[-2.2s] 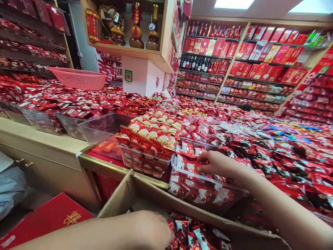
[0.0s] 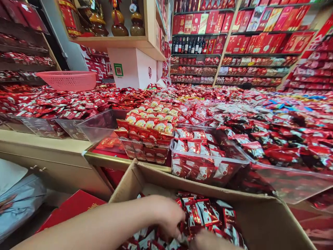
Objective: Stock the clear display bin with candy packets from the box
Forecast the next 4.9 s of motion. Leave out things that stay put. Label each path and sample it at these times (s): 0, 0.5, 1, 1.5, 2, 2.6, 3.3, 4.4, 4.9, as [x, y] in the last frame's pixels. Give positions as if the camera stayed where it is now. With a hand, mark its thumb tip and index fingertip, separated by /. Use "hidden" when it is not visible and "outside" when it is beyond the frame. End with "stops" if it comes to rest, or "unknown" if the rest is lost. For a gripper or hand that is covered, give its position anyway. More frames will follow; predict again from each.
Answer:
red and white candy packet: hidden [202, 216] [198, 199] [222, 172] [251, 140] [257, 149] [257, 149] [225, 144] [221, 149]
left hand: [178, 242]/[179, 228] [203, 211]/[200, 215] [203, 196]/[202, 203] [199, 168]/[201, 184] [219, 154]/[215, 148] [213, 148]/[212, 147] [217, 149]/[213, 146] [220, 148]/[218, 142] [223, 156]/[225, 146]
right hand: [191, 243]/outside [202, 196]/[205, 200] [202, 209]/[200, 192] unknown

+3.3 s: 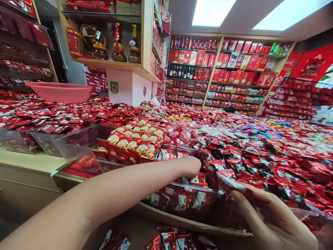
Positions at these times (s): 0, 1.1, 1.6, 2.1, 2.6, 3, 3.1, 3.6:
red and white candy packet: [230, 184] [205, 174] [202, 179] [201, 177] [201, 176] [202, 177] stops
left hand: [199, 177]/[196, 174] [201, 177]/[200, 170] [202, 188]/[206, 175] [203, 189]/[210, 178] [202, 190]/[211, 171] [203, 191]/[209, 171] [201, 190]/[209, 170] [195, 201]/[205, 169]
right hand: [238, 198]/[240, 188] [208, 179]/[206, 182] unknown

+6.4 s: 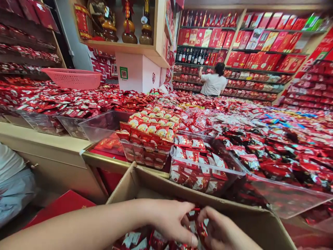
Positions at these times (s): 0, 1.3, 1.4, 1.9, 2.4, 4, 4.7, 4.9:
red and white candy packet: [197, 224] [176, 154] [176, 153] [178, 152] stops
left hand: outside/[197, 224] outside/[176, 239] outside/[176, 239] outside/[174, 238] outside/[174, 234] outside/[179, 228] [214, 211]/[222, 217] [203, 185]/[222, 209]
right hand: [201, 235]/[196, 230] [173, 163]/[186, 172] [169, 165]/[182, 173] [186, 167]/[189, 168] [186, 178]/[192, 177] [190, 235]/[193, 233] [215, 191]/[215, 201] [218, 199]/[214, 201]

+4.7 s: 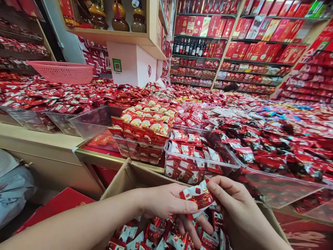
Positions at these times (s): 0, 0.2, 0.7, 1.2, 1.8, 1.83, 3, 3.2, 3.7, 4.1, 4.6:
red and white candy packet: [198, 197] [196, 197] [194, 197] [198, 147] [201, 152] [201, 152] hidden hidden hidden hidden hidden
left hand: [206, 207]/[215, 212] [195, 181]/[215, 204] [202, 212]/[201, 214] [200, 144]/[200, 132] [199, 159]/[197, 151] [200, 158]/[199, 149] [207, 165]/[212, 154] [207, 167]/[211, 153] [201, 162]/[203, 155] [201, 172]/[206, 157] [211, 172]/[219, 151]
right hand: [208, 186]/[208, 195] [211, 193]/[207, 195] [194, 210]/[192, 192] [234, 181]/[233, 175] [231, 180]/[231, 174] [231, 179]/[231, 173] [235, 175]/[234, 173] [219, 183]/[214, 182] [209, 187]/[205, 188] [211, 188]/[207, 190] [210, 189]/[207, 191]

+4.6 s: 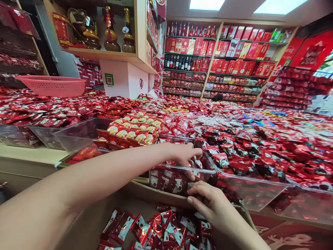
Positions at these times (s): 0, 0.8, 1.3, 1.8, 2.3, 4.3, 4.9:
left hand: [191, 180]/[200, 159] [193, 176]/[197, 163] [186, 167]/[194, 159] [183, 168]/[191, 158] [182, 154]/[185, 154] [193, 168]/[200, 154] [191, 175]/[200, 159]

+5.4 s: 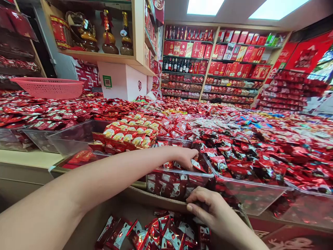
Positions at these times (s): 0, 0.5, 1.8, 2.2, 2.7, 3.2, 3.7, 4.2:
left hand: [193, 175]/[197, 162] [189, 176]/[196, 164] [196, 162]/[201, 159] [188, 143]/[192, 141] [193, 156]/[192, 153] [183, 162]/[185, 156] [179, 150]/[178, 152] [179, 151]/[181, 152]

